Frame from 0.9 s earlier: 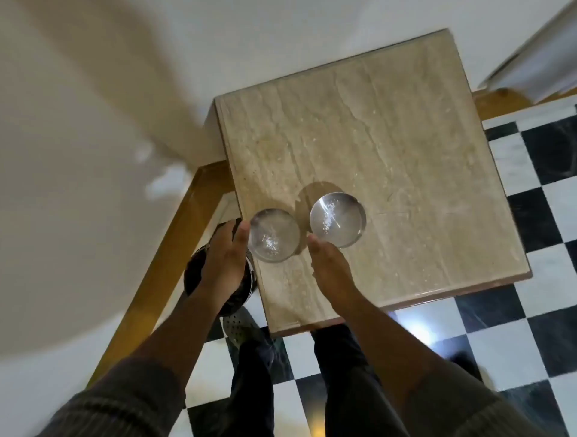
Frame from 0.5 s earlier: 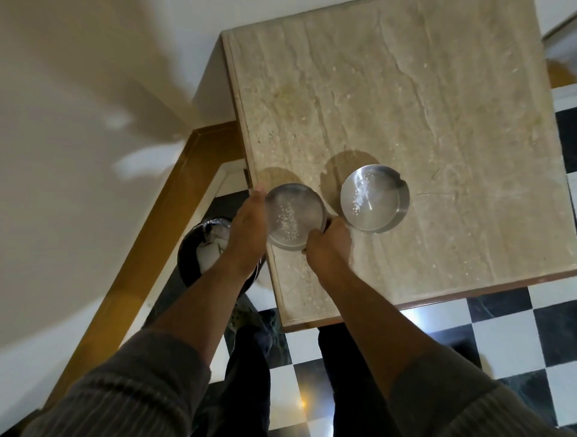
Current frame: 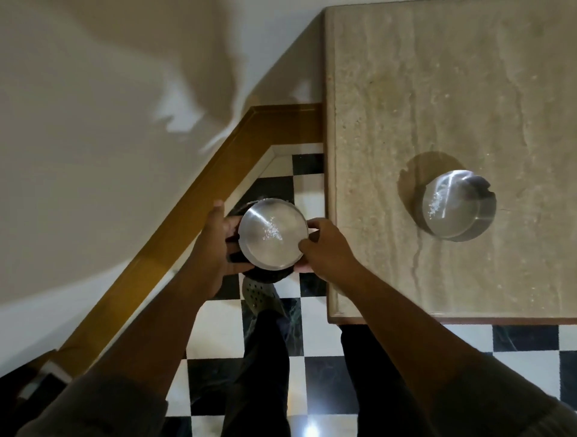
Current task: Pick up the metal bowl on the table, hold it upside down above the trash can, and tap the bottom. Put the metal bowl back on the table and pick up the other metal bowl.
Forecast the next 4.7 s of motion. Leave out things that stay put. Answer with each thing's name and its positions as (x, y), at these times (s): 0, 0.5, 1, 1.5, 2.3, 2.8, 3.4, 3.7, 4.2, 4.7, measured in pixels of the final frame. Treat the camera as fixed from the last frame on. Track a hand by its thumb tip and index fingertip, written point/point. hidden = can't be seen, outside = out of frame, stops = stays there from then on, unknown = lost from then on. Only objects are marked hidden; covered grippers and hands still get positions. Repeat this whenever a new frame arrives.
round metal bowl: (273, 234) (259, 226) (261, 227) (260, 229) (253, 239) (291, 229) (372, 211) stops
round metal bowl: (459, 205) (459, 205) (459, 205) (459, 205) (459, 205) (459, 205) (459, 205) (459, 205) (459, 205) (445, 209)
left hand: (218, 205)/(248, 218) (250, 241)/(257, 221) (270, 262)/(248, 198) (267, 258)/(239, 200) (258, 240)/(234, 211) (263, 207)/(268, 203) (356, 184)/(354, 189) (349, 184)/(354, 191) (410, 242)/(407, 256) (471, 185)/(455, 191)
right hand: (297, 248)/(299, 227) (284, 229)/(275, 208) (277, 258)/(271, 218) (255, 301)/(255, 235) (270, 252)/(263, 227) (324, 230)/(314, 236) (386, 237)/(387, 217) (391, 231)/(390, 214) (469, 249)/(450, 253) (472, 231)/(471, 220)

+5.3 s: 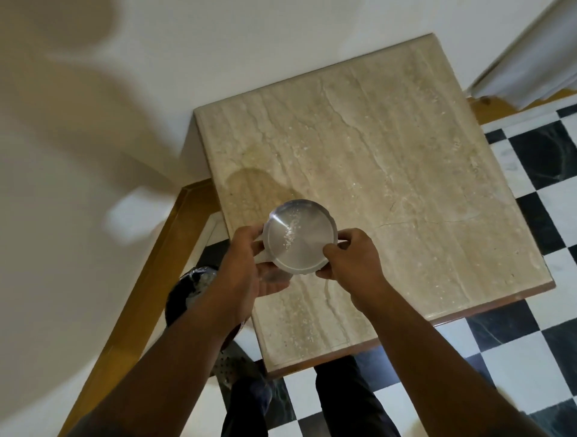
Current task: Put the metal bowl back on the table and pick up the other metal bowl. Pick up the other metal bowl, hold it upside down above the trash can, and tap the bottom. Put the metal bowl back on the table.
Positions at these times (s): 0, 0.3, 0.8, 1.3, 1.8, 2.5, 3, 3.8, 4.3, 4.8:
round metal bowl: (300, 236) (229, 262) (173, 308) (182, 302) (197, 305) (195, 296) (191, 299) (188, 296) (275, 248) (342, 238)
left hand: (259, 227)/(278, 230) (149, 266)/(185, 267) (106, 315)/(135, 317) (155, 339)/(169, 287) (188, 349)/(163, 283) (191, 332)/(160, 282) (189, 338)/(160, 287) (110, 294)/(150, 294) (211, 246)/(237, 250) (329, 246)/(334, 235)
right hand: (326, 250)/(331, 236) (244, 279)/(249, 263) (173, 326)/(176, 302) (169, 313)/(164, 299) (185, 345)/(169, 289) (158, 373)/(139, 296) (198, 324)/(182, 306) (199, 302)/(198, 297) (307, 249)/(298, 255) (372, 237)/(367, 244)

